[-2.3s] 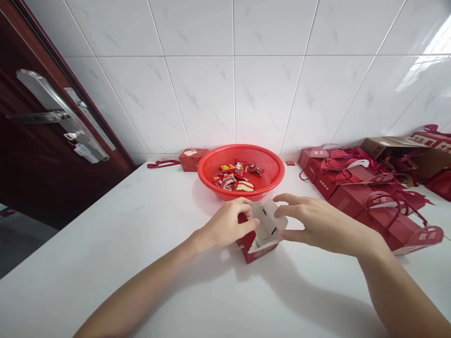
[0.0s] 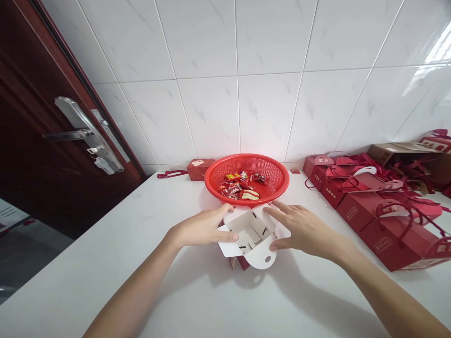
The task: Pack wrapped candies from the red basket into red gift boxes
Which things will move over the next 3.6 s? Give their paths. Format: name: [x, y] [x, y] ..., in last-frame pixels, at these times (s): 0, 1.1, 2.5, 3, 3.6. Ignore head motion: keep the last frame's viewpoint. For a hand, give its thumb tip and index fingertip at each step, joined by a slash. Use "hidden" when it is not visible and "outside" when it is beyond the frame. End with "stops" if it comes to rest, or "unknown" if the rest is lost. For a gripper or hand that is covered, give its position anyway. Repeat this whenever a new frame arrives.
white and dark wrapped candy: hidden hidden [258, 173] [269, 165] [267, 165]
right hand: [271, 244]/[265, 222] [257, 172]/[256, 174] [255, 179]/[257, 177] [263, 162]/[264, 168] [262, 162]/[265, 169]

